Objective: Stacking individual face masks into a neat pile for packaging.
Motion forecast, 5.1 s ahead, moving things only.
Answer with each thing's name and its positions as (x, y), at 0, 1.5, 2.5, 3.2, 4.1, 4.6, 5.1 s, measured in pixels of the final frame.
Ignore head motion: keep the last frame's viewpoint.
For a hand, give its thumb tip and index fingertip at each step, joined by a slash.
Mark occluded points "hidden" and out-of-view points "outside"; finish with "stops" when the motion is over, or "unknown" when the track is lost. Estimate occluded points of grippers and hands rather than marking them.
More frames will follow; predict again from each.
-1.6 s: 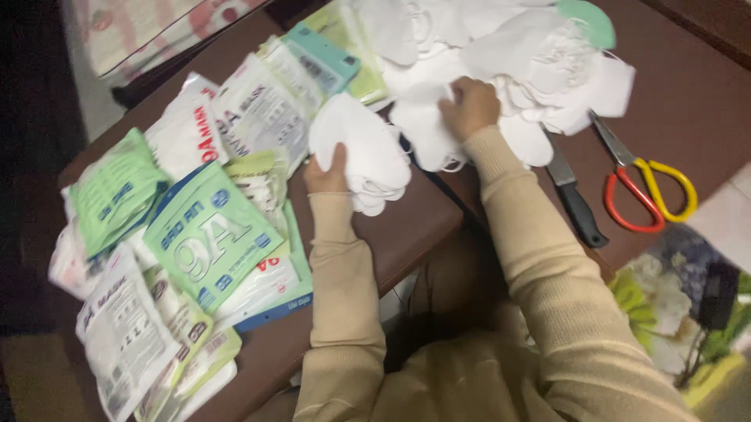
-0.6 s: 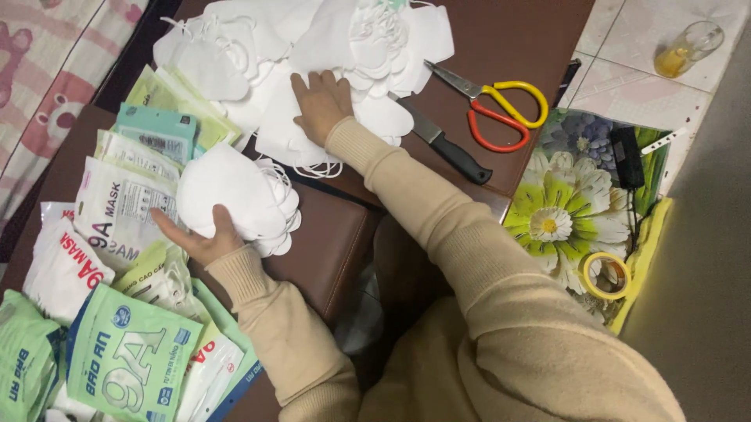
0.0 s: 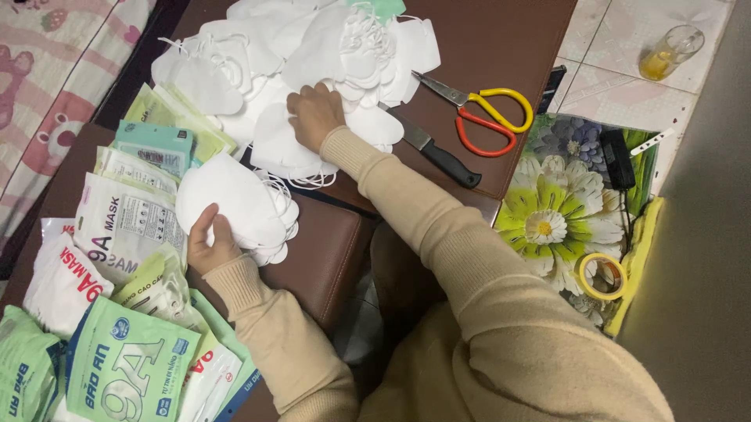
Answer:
stack of white face masks: (237, 206) (245, 218) (229, 215) (193, 232) (171, 229) (237, 213) (239, 212)
white face mask: (282, 131) (223, 156) hidden hidden hidden hidden hidden
white face mask: hidden hidden (272, 133) (174, 224) hidden hidden hidden
left hand: (219, 216)/(211, 206) (180, 214)/(217, 198) (204, 223)/(195, 217) (134, 261)/(151, 238) (139, 253)/(144, 232) (213, 222)/(196, 209) (215, 219)/(201, 208)
right hand: (294, 118)/(293, 111) (239, 125)/(239, 116) (278, 115)/(281, 113) (237, 180)/(241, 162) (246, 214)/(216, 167) (303, 96)/(294, 78) (311, 114)/(304, 105)

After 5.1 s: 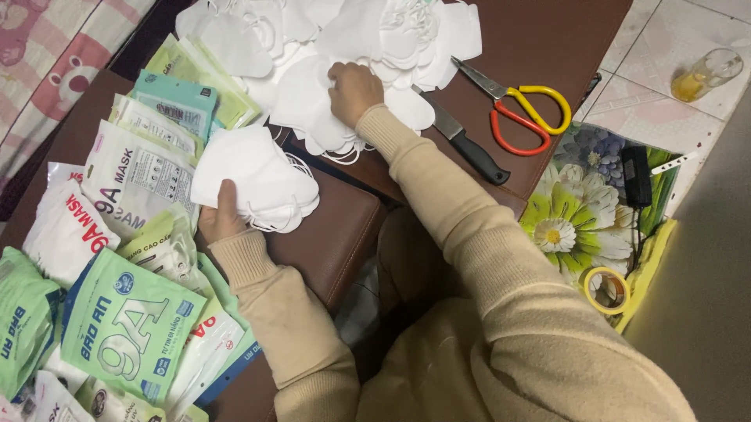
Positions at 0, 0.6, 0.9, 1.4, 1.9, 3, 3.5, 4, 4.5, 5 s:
white face mask: (310, 100) (254, 127) (243, 178) hidden hidden hidden hidden hidden hidden hidden
white face mask: hidden hidden hidden (302, 105) (234, 121) hidden hidden hidden hidden hidden
white face mask: hidden hidden hidden hidden hidden (281, 84) (245, 141) (244, 169) hidden hidden
white face mask: hidden hidden hidden hidden hidden hidden hidden hidden (307, 102) (251, 119)
left hand: (230, 181)/(216, 169) (204, 183)/(222, 175) (219, 185)/(223, 177) (220, 184)/(221, 177) (172, 184)/(199, 158) (227, 178)/(201, 172) (215, 157)/(218, 179) (226, 154)/(213, 166) (229, 177)/(210, 173) (184, 176)/(196, 175)
right hand: (336, 88)/(330, 78) (275, 100)/(270, 84) (252, 145)/(251, 136) (326, 98)/(328, 63) (264, 111)/(267, 93) (300, 76)/(299, 66) (255, 122)/(249, 111) (271, 114)/(266, 107) (323, 100)/(324, 86) (264, 107)/(256, 97)

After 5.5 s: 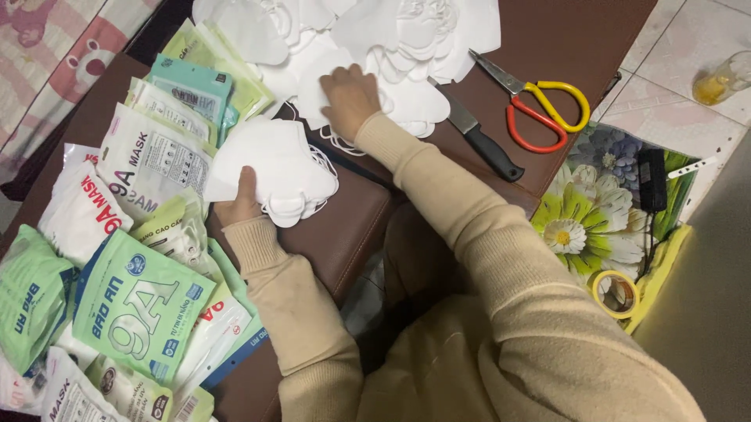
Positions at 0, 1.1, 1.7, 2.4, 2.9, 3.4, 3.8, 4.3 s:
stack of white face masks: (271, 170) (272, 175) (269, 163) (261, 171) (274, 179) (266, 176) (207, 172) (213, 169)
white face mask: (323, 88) (255, 142) (260, 157) hidden hidden hidden hidden hidden
white face mask: hidden hidden (323, 93) (319, 95) (265, 160) (260, 160) hidden hidden
left hand: (249, 168)/(234, 166) (249, 158)/(199, 153) (248, 169)/(208, 153) (248, 189)/(243, 180) (231, 172)/(241, 157) (256, 160)/(239, 162) (188, 183)/(194, 166) (194, 178)/(200, 161)
right hand: (321, 108)/(328, 91) (266, 144)/(255, 133) (330, 114)/(333, 87) (342, 90)/(330, 70) (271, 139)/(265, 133) (269, 166)/(256, 151) (270, 169)/(277, 120) (277, 171)/(278, 107)

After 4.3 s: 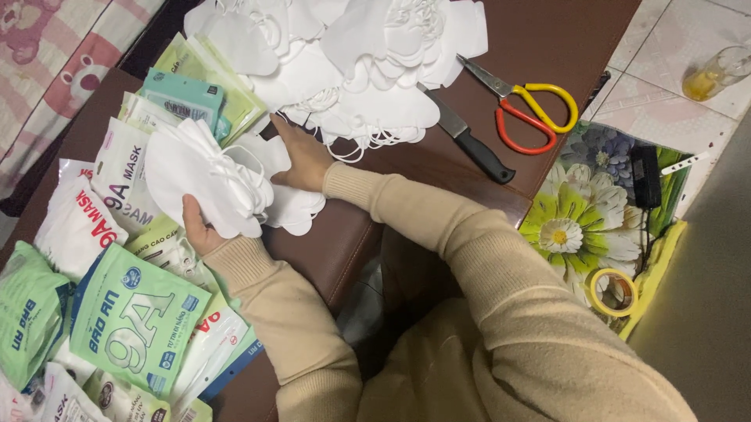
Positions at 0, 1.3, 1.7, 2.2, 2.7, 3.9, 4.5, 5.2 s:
stack of white face masks: (208, 178) (257, 193) (271, 200) (271, 183) (276, 180) (254, 206) stops
white face mask: hidden (278, 142) (267, 192) hidden hidden hidden hidden hidden
white face mask: hidden hidden hidden hidden (307, 123) (271, 156) hidden hidden
white face mask: hidden hidden hidden hidden hidden hidden (276, 175) (258, 195)
left hand: (189, 187)/(194, 170) (230, 187)/(232, 180) (254, 195)/(246, 185) (252, 168)/(249, 168) (250, 177)/(251, 177) (216, 213)/(226, 206) (230, 213)/(234, 208) (256, 200)/(239, 196)
right hand: (272, 178)/(271, 116) (283, 95)/(282, 74) (275, 152)/(270, 132) (280, 138)/(274, 122) (281, 141)/(276, 136) (294, 136)/(298, 130) (298, 153)/(300, 145) (290, 157)/(289, 149)

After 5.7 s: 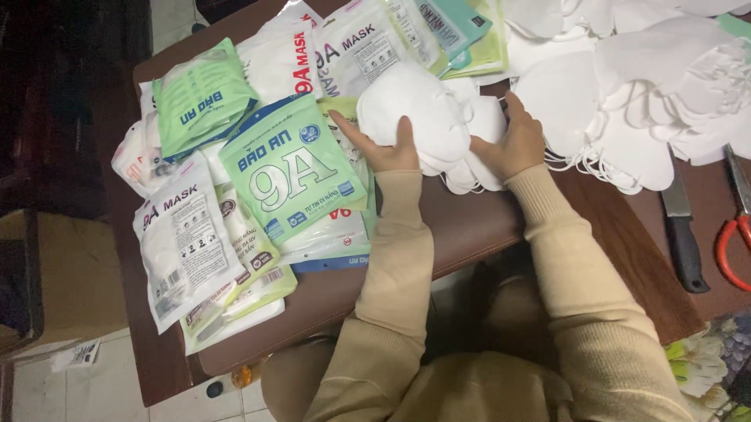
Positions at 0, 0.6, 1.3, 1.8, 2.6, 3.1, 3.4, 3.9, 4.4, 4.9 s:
stack of white face masks: (415, 117) (434, 122) (422, 118) (435, 126) (414, 105) (430, 117) (422, 114) (427, 119) (433, 131) (441, 124)
white face mask: (556, 103) (533, 99) hidden hidden hidden hidden hidden hidden hidden hidden
white face mask: hidden hidden (555, 101) (509, 99) hidden hidden hidden hidden hidden hidden
white face mask: hidden hidden hidden hidden (556, 94) (556, 94) (556, 94) (527, 111) (497, 101) (441, 110)
left hand: (403, 115)/(330, 109) (418, 117)/(394, 106) (398, 119)/(344, 95) (407, 119)/(421, 116) (375, 113)/(369, 105) (388, 116)/(369, 88) (391, 122)/(404, 113) (391, 122)/(392, 105) (398, 106)/(412, 111) (402, 115)/(399, 125)
right hand: (470, 138)/(509, 93) (560, 89)/(571, 84) (476, 131)/(501, 99) (536, 89)/(538, 101) (472, 136)/(513, 91) (547, 88)/(554, 83) (484, 130)/(516, 98) (560, 83)/(567, 67) (539, 85)/(530, 62) (513, 89)/(522, 78)

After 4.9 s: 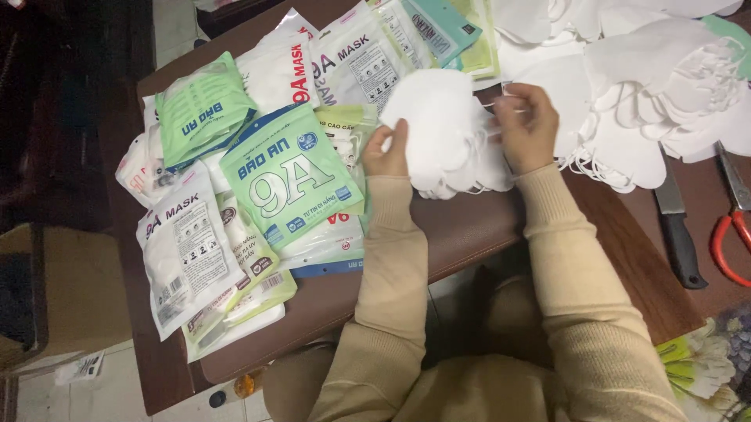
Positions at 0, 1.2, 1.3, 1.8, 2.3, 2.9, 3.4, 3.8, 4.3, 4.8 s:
stack of white face masks: (437, 131) (406, 120) (425, 124) (425, 139) (401, 113) (400, 116) (425, 124) (401, 113) (417, 120) (417, 119)
white face mask: hidden (509, 82) (489, 97) (458, 101) hidden hidden hidden hidden hidden hidden
white face mask: hidden hidden hidden hidden (548, 99) (503, 92) (431, 109) hidden hidden hidden
white face mask: hidden hidden hidden hidden hidden hidden (551, 96) (551, 96) (507, 96) (425, 103)
left hand: (398, 123)/(395, 134) (385, 120)/(386, 137) (394, 119)/(397, 131) (395, 119)/(403, 127) (374, 117)/(379, 124) (375, 120)/(376, 124) (396, 114)/(394, 122) (371, 113)/(371, 117) (385, 119)/(383, 121) (391, 112)/(382, 114)
right hand: (506, 96)/(515, 85) (534, 85)/(537, 90) (501, 92)/(509, 97) (473, 114)/(474, 109) (470, 138)/(492, 113) (537, 87)/(544, 86) (497, 96)/(501, 96) (474, 134)/(494, 109) (541, 84)/(545, 83) (470, 125)/(490, 103)

